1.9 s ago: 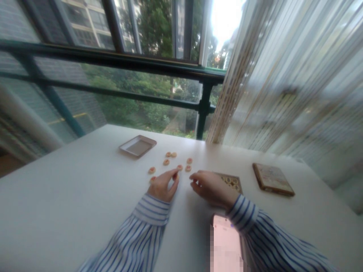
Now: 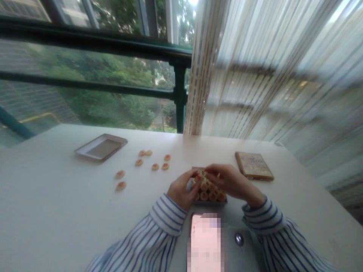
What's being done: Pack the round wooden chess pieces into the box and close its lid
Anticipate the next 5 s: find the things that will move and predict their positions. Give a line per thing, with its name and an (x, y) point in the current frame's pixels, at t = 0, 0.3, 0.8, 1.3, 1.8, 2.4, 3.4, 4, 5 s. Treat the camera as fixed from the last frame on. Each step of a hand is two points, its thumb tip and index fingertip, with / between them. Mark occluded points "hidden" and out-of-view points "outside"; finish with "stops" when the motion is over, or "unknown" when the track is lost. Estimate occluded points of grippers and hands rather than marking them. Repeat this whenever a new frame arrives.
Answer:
round wooden chess piece: (198, 178) (199, 180) (202, 179) (201, 177) (204, 178) (218, 180) (220, 183) stops
left hand: (199, 183)/(199, 172) (200, 184)/(200, 173) (201, 186)/(200, 175) (200, 184)/(200, 175) (198, 183)/(201, 177) (191, 181)/(193, 175) stops
right hand: (207, 176)/(203, 176) (206, 178)/(201, 177) (206, 178)/(202, 178) (207, 181)/(201, 179) (208, 183)/(205, 180) (219, 185)/(218, 183) (222, 188)/(221, 187) stops

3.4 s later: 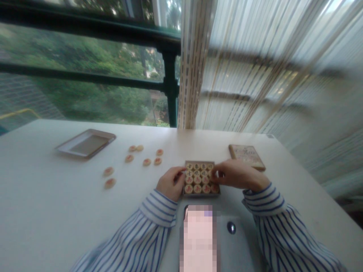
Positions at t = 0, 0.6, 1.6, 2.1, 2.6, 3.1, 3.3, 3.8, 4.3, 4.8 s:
left hand: (184, 176)/(187, 169) (183, 176)/(187, 170) (183, 176)/(186, 171) (184, 176)/(187, 171) (183, 176)/(187, 171) (181, 173)/(182, 167) (172, 168)/(173, 163) (147, 164)/(146, 157) (147, 165)/(148, 158) (149, 163)/(150, 157)
right hand: (215, 181)/(214, 179) (216, 182)/(215, 181) (216, 181)/(214, 181) (217, 182)/(214, 181) (216, 182)/(215, 180) (210, 173)/(204, 168) (203, 172)/(199, 166) (189, 174)/(185, 166) stops

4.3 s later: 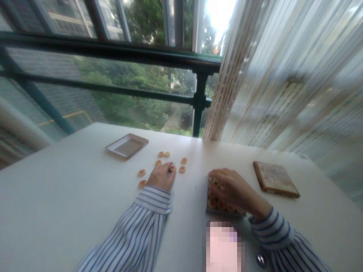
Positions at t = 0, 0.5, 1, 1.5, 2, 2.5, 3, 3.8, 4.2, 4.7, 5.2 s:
round wooden chess piece: (172, 168) (173, 168) (183, 171) (197, 177) (209, 179) (224, 182) (234, 187) (234, 188) (240, 186) stops
left hand: (173, 171)/(173, 164) (175, 169)/(175, 163) (185, 173)/(183, 165) (197, 181)/(197, 171) (209, 183)/(210, 174) (225, 187)/(226, 178) (232, 196)/(234, 186) (227, 192)/(233, 187) (216, 182)/(219, 177) (205, 177)/(206, 172) (205, 177)/(206, 174)
right hand: (212, 188)/(208, 178) (213, 188)/(209, 179) (216, 189)/(211, 176) (223, 192)/(219, 180) (235, 191)/(229, 183) (243, 188)/(237, 184) (238, 191)/(232, 186) (236, 196)/(233, 185) (240, 193)/(237, 185) (240, 189)/(238, 187) (239, 189)/(237, 188)

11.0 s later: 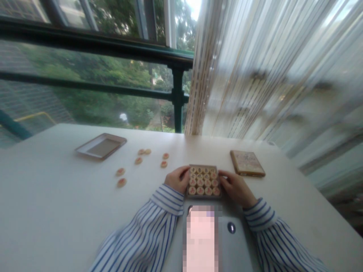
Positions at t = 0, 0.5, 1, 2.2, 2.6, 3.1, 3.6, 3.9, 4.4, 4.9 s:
left hand: (189, 173)/(191, 168) (189, 173)/(192, 167) (189, 172)/(191, 168) (185, 170)/(187, 165) (177, 173)/(177, 170) (153, 181)/(154, 179) (126, 182)/(126, 174) (127, 187)/(126, 178) (126, 185)/(126, 177) (127, 184)/(127, 173)
right hand: (220, 178)/(214, 173) (220, 179)/(212, 173) (220, 179)/(212, 172) (222, 176)/(218, 172) (222, 172)/(219, 170) (197, 172)/(195, 173) (170, 177)/(168, 176) (158, 181)/(157, 178) (150, 187)/(149, 183) (152, 186)/(151, 181)

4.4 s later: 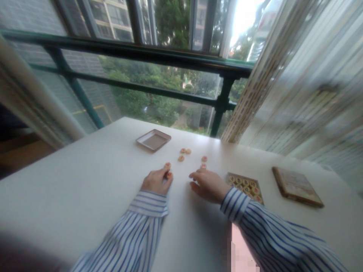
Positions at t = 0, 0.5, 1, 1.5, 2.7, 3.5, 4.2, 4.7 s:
round wooden chess piece: (169, 175) (173, 175) (184, 178) (195, 181) (229, 180) (248, 177) stops
left hand: (170, 176)/(170, 169) (173, 175)/(173, 166) (184, 180)/(182, 169) (193, 183)/(193, 172) (224, 183)/(225, 172) (242, 180)/(243, 168) (242, 185)/(239, 176) (240, 180)/(237, 176)
right hand: (193, 183)/(190, 179) (196, 184)/(193, 178) (202, 183)/(199, 177) (212, 184)/(207, 179) (240, 180)/(235, 173) (249, 177)/(243, 174) (247, 180)/(242, 179) (244, 185)/(239, 180)

